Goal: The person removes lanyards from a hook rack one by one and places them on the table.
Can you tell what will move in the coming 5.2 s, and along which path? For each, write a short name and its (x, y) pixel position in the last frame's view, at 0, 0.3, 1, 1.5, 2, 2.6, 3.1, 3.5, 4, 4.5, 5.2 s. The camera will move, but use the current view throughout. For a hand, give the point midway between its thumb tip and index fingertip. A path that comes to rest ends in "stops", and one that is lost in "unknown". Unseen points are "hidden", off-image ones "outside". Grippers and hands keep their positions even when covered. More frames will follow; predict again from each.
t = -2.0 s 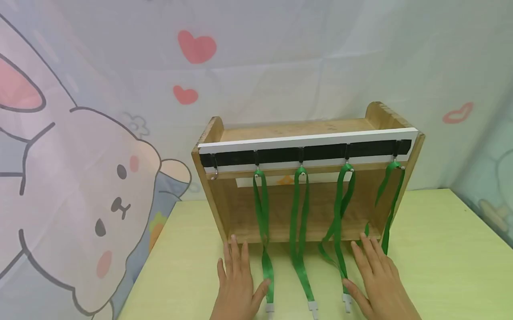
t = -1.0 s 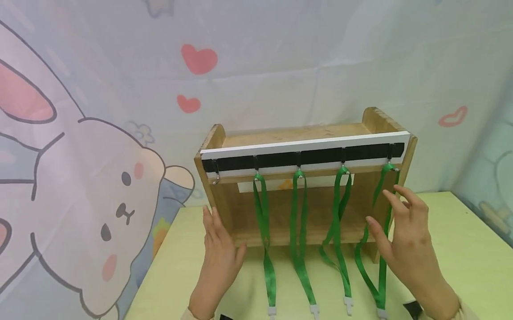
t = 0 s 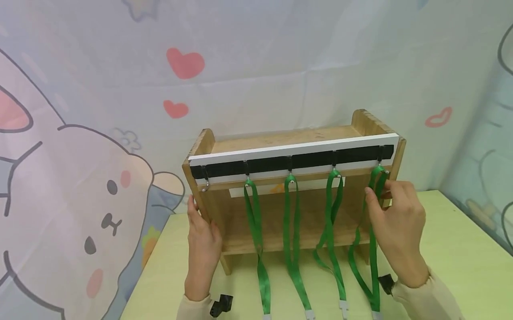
green lanyard: (372, 244) (373, 249) (380, 250) (382, 252) (377, 261) (378, 281) (376, 291) (375, 293) (371, 293) (368, 295) (365, 295)
right hand: (365, 188) (368, 188) (379, 195) (385, 206) (374, 226) (368, 253) (365, 267) (361, 267) (359, 264) (355, 268) (353, 266)

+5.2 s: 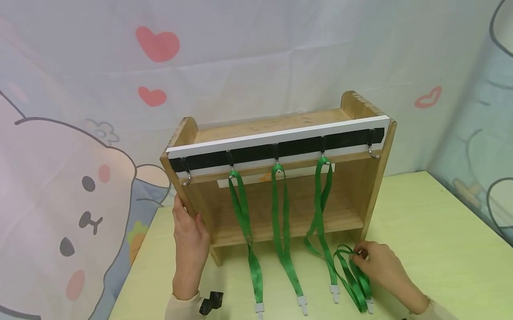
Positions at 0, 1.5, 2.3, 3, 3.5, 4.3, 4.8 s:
green lanyard: (355, 280) (344, 294) stops
green lanyard: (319, 225) (319, 225) (322, 226) (323, 236) (325, 257) (325, 272) (320, 276)
right hand: (344, 250) (320, 185) (317, 185) (320, 201) (319, 231) (327, 258) (319, 256)

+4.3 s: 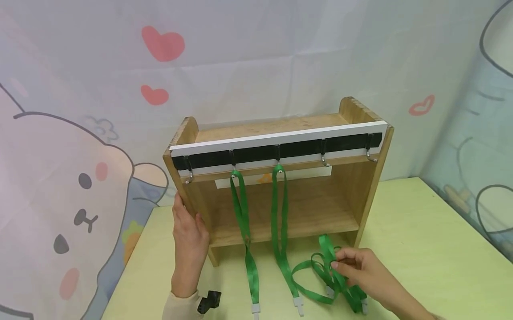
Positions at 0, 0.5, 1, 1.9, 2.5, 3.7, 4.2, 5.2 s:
green lanyard: (322, 273) (315, 277) (312, 283) (309, 284) (299, 292) stops
right hand: (324, 259) (316, 257) (311, 261) (316, 261) (309, 244) (279, 195) (271, 193) (278, 193)

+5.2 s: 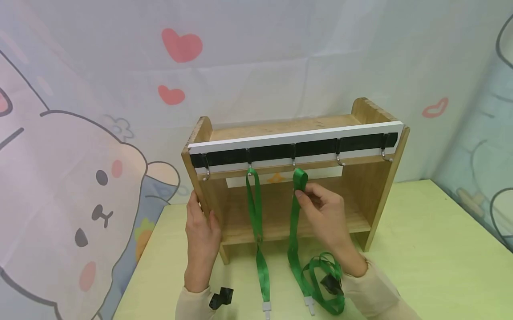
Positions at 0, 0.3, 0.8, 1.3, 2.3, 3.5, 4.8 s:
green lanyard: (294, 238) (291, 249) (293, 254) (296, 259) (295, 272) (291, 281) (292, 281)
right hand: (292, 192) (292, 207) (293, 222) (293, 232) (289, 253) (285, 265) (285, 257)

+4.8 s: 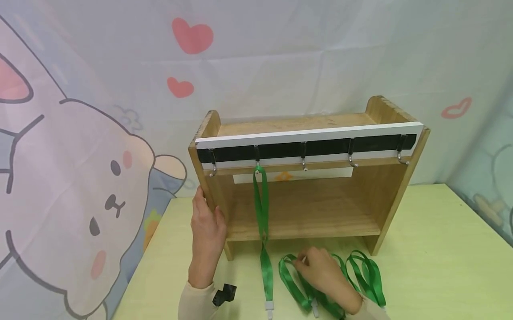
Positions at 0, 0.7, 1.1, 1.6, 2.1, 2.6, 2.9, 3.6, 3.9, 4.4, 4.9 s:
green lanyard: (296, 283) (276, 292) stops
green lanyard: (265, 236) (265, 236) (265, 236) (265, 236) (265, 236) (262, 238) (262, 237) (262, 245) (261, 250) (260, 260) (260, 269)
right hand: (289, 257) (276, 242) (268, 225) (261, 198) (255, 188) (256, 189) (258, 189) (257, 199) (256, 207) (254, 222) (251, 239)

